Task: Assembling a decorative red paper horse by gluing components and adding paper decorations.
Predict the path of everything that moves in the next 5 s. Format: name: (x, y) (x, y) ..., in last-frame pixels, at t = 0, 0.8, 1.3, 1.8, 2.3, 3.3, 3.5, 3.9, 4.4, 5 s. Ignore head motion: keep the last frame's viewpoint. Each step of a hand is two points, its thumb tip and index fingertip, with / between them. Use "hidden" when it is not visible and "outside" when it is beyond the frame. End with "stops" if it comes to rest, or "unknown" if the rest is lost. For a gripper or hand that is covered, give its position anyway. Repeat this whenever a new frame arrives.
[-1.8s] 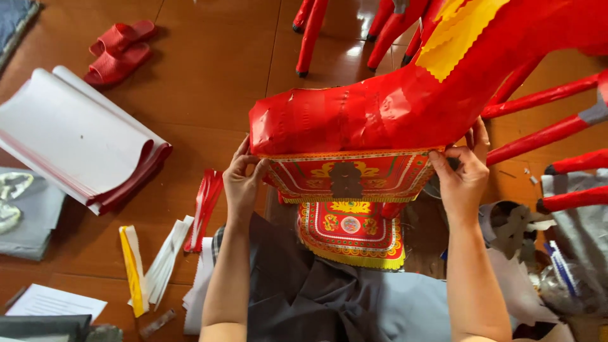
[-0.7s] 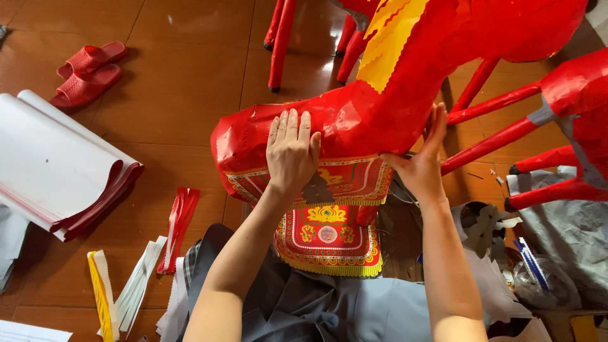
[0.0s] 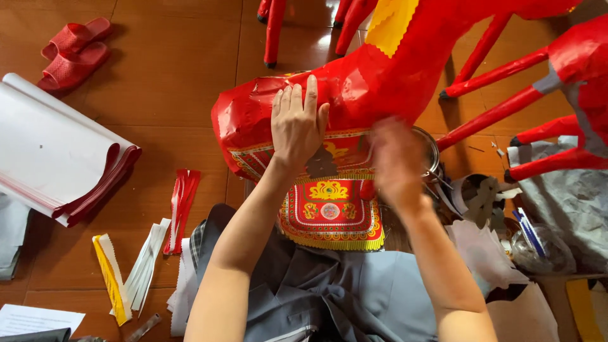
bunch of red paper strips: (181, 209) (181, 209) (181, 209) (181, 209) (181, 209) (172, 226) (173, 221) (182, 203) (177, 209) (142, 207)
glue brush: hidden hidden hidden hidden hidden hidden hidden (416, 177) (428, 173) (395, 187)
left hand: (327, 103)/(312, 76) (239, 162)/(206, 108) (213, 145)/(201, 122) (268, 197)/(264, 192) (266, 196)/(263, 188) (190, 170)/(172, 173) (178, 175)/(177, 177) (164, 191)/(159, 192) (142, 201)/(136, 204) (99, 181)/(89, 183)
right hand: (377, 142)/(377, 130) (398, 169)/(401, 162) (387, 174)/(395, 162) (387, 185)/(386, 179) (396, 179)/(396, 171) (394, 222)/(393, 225) (391, 220)/(390, 222) (412, 187)/(414, 184) (438, 187)/(431, 185) (400, 202)/(393, 199)

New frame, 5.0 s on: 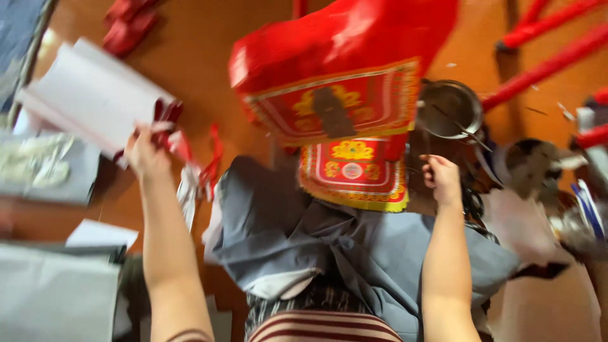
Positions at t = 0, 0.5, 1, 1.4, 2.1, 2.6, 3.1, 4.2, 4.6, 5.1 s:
bunch of red paper strips: (181, 147) (162, 127) (167, 133) (184, 150) (225, 154) (245, 168) (122, 156) (139, 149) stops
red fringed paper tail: hidden hidden hidden hidden hidden (226, 169) (241, 171) (251, 158) (268, 168) (253, 152)
glue brush: (426, 143) (431, 161) (316, 117) (273, 119) (186, 125) (234, 96) (250, 103) (272, 180) (285, 177) (445, 132)
left hand: (146, 122)/(139, 124) (134, 107)/(129, 109) (136, 130)/(127, 123) (128, 158)/(116, 151) (215, 165)/(209, 148) (239, 184)/(241, 166) (80, 130)/(42, 120) (244, 149)/(243, 135) (262, 153)/(259, 135) (247, 144)/(237, 125)
right hand: (430, 158)/(422, 155) (430, 154)/(430, 148) (306, 167)/(303, 163) (229, 133)/(227, 129) (220, 163)/(211, 129) (235, 157)/(236, 146) (249, 158)/(252, 152) (312, 202)/(299, 187) (322, 201)/(312, 187) (456, 160)/(453, 155)

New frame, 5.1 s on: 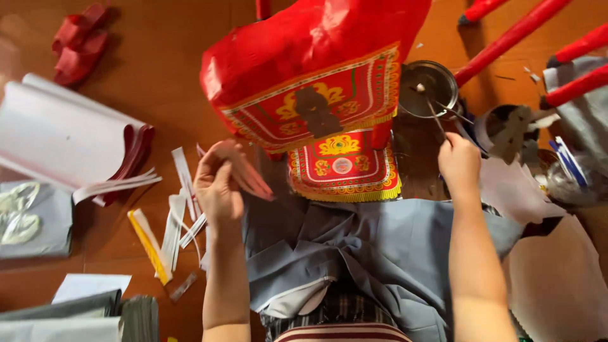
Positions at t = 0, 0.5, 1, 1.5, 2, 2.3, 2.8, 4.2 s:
red paper horse: (318, 43) (318, 43) (318, 43) (402, 66) (457, 46) (460, 42) (468, 46) (328, 50)
red fringed paper tail: (242, 169) (200, 170) (190, 168) (277, 129) (316, 111) (305, 117) (310, 124) hidden
left hand: (234, 162)/(220, 144) (170, 157)/(152, 146) (164, 159)/(149, 147) (257, 132)/(255, 112) (334, 106)/(343, 80) (375, 122)/(345, 72) (355, 121)/(337, 77) (281, 151)/(272, 135)
right hand: (449, 140)/(444, 135) (302, 168)/(301, 153) (258, 151)/(265, 140) (310, 183)/(310, 171) (347, 188)/(346, 180) (349, 187)/(348, 175) (351, 194)/(350, 175) (361, 168)/(369, 168)

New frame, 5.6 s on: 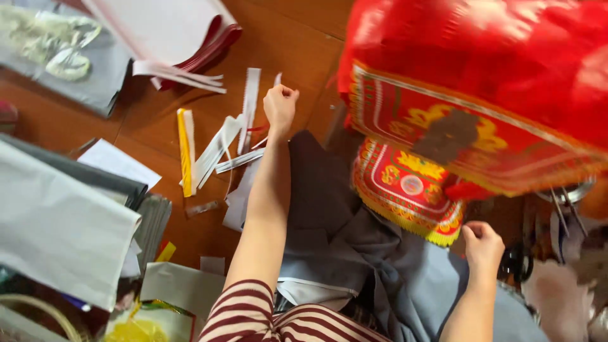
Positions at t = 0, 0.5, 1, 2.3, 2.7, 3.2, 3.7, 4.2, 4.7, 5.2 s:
white fringed paper strip: (215, 152) (225, 132) (219, 131) outside outside outside stops
left hand: (295, 91)/(293, 97) (217, 114)/(216, 119) (240, 91)/(247, 84) unknown
right hand: (466, 229)/(465, 227) (465, 214)/(466, 221) (448, 213)/(448, 215) unknown

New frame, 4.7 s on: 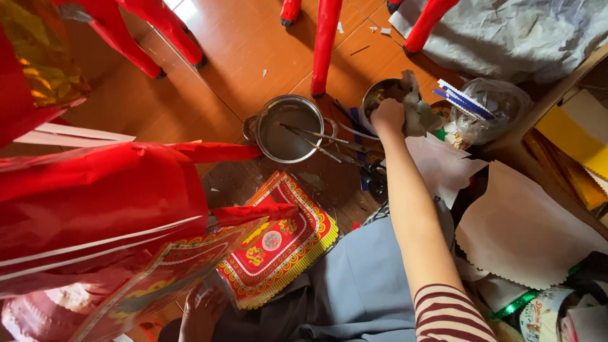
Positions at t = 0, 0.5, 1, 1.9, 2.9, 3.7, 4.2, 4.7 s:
small printed paper eye cutout: hidden (360, 100) (331, 146) (239, 289) outside hidden outside hidden
left hand: (201, 301)/(199, 283) (189, 297)/(197, 279) (191, 306)/(200, 283) (245, 322)/(240, 316) outside unknown
right hand: (376, 110)/(381, 118) (353, 97)/(356, 96) (277, 153)/(272, 154) (256, 295)/(236, 254) outside unknown

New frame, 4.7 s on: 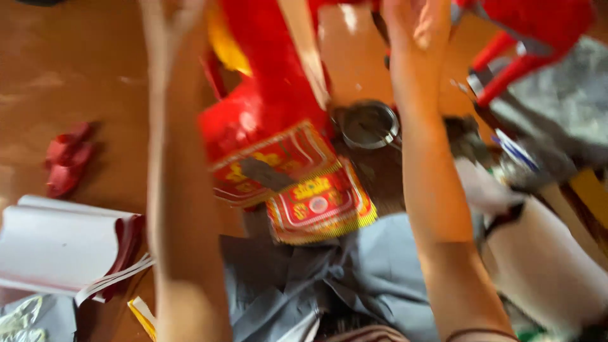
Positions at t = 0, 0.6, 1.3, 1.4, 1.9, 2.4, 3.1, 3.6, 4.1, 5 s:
glue brush: (385, 141) (385, 141) (385, 141) (385, 141) (385, 141) (362, 144) (384, 177) (304, 201) (311, 230) (338, 213)
printed paper decoration with white back: hidden (490, 197) (508, 182) (468, 156) (309, 209) (300, 215) (314, 211) stops
left hand: outside (276, 214)/(288, 210) (283, 213)/(290, 205) (290, 219)/(292, 202) (294, 219)/(298, 219) (291, 211)/(293, 213) (301, 214)/(304, 223) (311, 209)/(305, 213) (291, 202)/(300, 209) (299, 218)/(301, 220)

